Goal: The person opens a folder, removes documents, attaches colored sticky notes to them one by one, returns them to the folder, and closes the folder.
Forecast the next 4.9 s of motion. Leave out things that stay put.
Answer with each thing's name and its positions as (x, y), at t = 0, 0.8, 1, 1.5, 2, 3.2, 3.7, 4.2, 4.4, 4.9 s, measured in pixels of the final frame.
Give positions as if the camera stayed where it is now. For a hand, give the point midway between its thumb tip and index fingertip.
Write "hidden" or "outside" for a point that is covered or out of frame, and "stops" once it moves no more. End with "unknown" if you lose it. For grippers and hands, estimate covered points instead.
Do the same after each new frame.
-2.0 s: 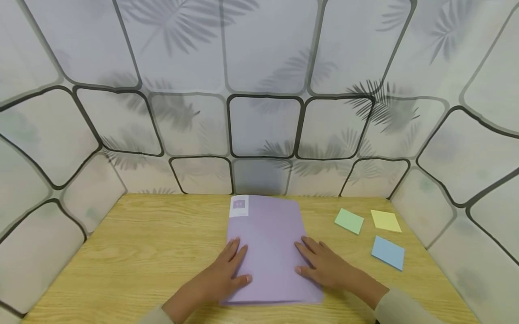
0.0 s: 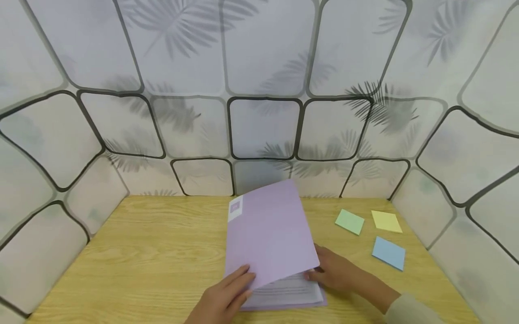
purple folder: (269, 238) (230, 238) (222, 247) (216, 252) (215, 255) (213, 228) stops
left hand: (254, 283) (219, 291) (210, 287) (166, 277) (171, 279) (229, 255) (233, 250) (233, 251) (233, 253) (234, 256)

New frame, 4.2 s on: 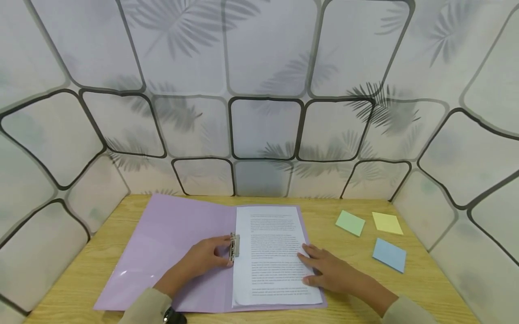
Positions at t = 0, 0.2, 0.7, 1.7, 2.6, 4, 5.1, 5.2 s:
purple folder: (212, 229) (212, 229) (211, 229) (210, 229) (207, 224) (205, 222) (206, 251) (207, 250)
left hand: (233, 251) (233, 253) (233, 256) (234, 250) (232, 237) (224, 235) (166, 287) (170, 284)

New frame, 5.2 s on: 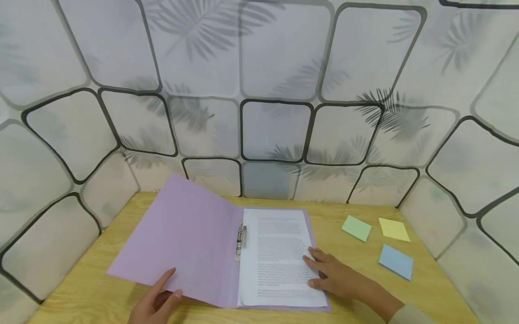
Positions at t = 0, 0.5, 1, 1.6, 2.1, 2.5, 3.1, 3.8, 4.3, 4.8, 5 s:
purple folder: (215, 248) (216, 247) (217, 247) (204, 246) (173, 242) (151, 235) (134, 230) stops
left hand: (179, 280) (189, 277) (188, 276) (166, 274) (126, 263) (101, 249) (78, 244) (182, 243) (256, 264) (258, 274) (258, 274)

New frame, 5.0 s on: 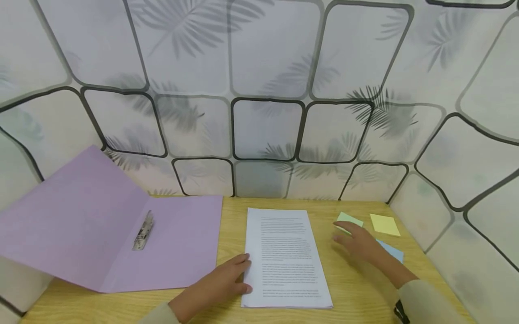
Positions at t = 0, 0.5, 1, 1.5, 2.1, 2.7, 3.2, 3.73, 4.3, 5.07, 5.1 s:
green sticky note pad: (349, 221) (346, 223) (346, 223) (341, 227) (299, 248) (281, 263) (276, 258) (275, 259) (274, 262) (278, 264) (278, 264)
right hand: (333, 229) (348, 221) (347, 222) (344, 216) (303, 234) (288, 245) (280, 261) (281, 264) (282, 263) (287, 252) (286, 252)

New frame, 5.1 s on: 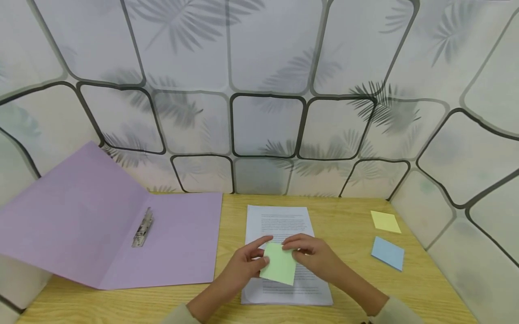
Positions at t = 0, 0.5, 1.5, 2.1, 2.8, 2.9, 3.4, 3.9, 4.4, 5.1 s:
green sticky note pad: (278, 264) (272, 261) (273, 269) (269, 270) (262, 263) (263, 263) (261, 260) (242, 274) (190, 305) (176, 313)
single green sticky note: hidden hidden (273, 259) (275, 260) (273, 255) (275, 253) (283, 243) (296, 234) stops
left hand: (271, 246) (266, 248) (266, 250) (263, 250) (258, 248) (257, 249) (252, 247) (230, 258) (185, 288) (170, 294)
right hand: (286, 250) (276, 262) (272, 256) (276, 255) (278, 253) (279, 252) (290, 241) (303, 233) stops

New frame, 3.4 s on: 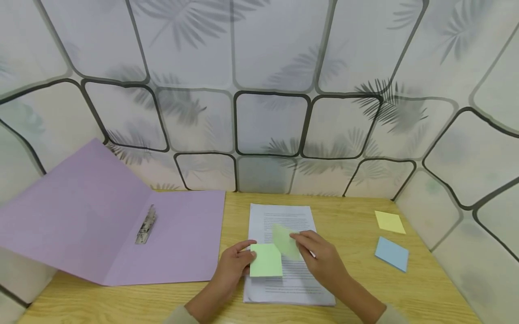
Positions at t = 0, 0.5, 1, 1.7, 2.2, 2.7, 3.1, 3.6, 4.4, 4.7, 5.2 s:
green sticky note pad: (265, 260) (245, 274) (192, 305) (179, 312) (173, 309) (173, 309) (173, 309) (173, 309) hidden hidden hidden
single green sticky note: (286, 242) (299, 233) (299, 234) (301, 236) (293, 241) (279, 251) (278, 250) (278, 261) (267, 266) stops
left hand: (255, 246) (233, 257) (188, 286) (172, 291) (218, 261) (268, 237) (265, 240) (266, 242) (257, 250) stops
right hand: (293, 241) (307, 233) (307, 233) (308, 235) (300, 239) (285, 257) (280, 264) (288, 246) (278, 251) stops

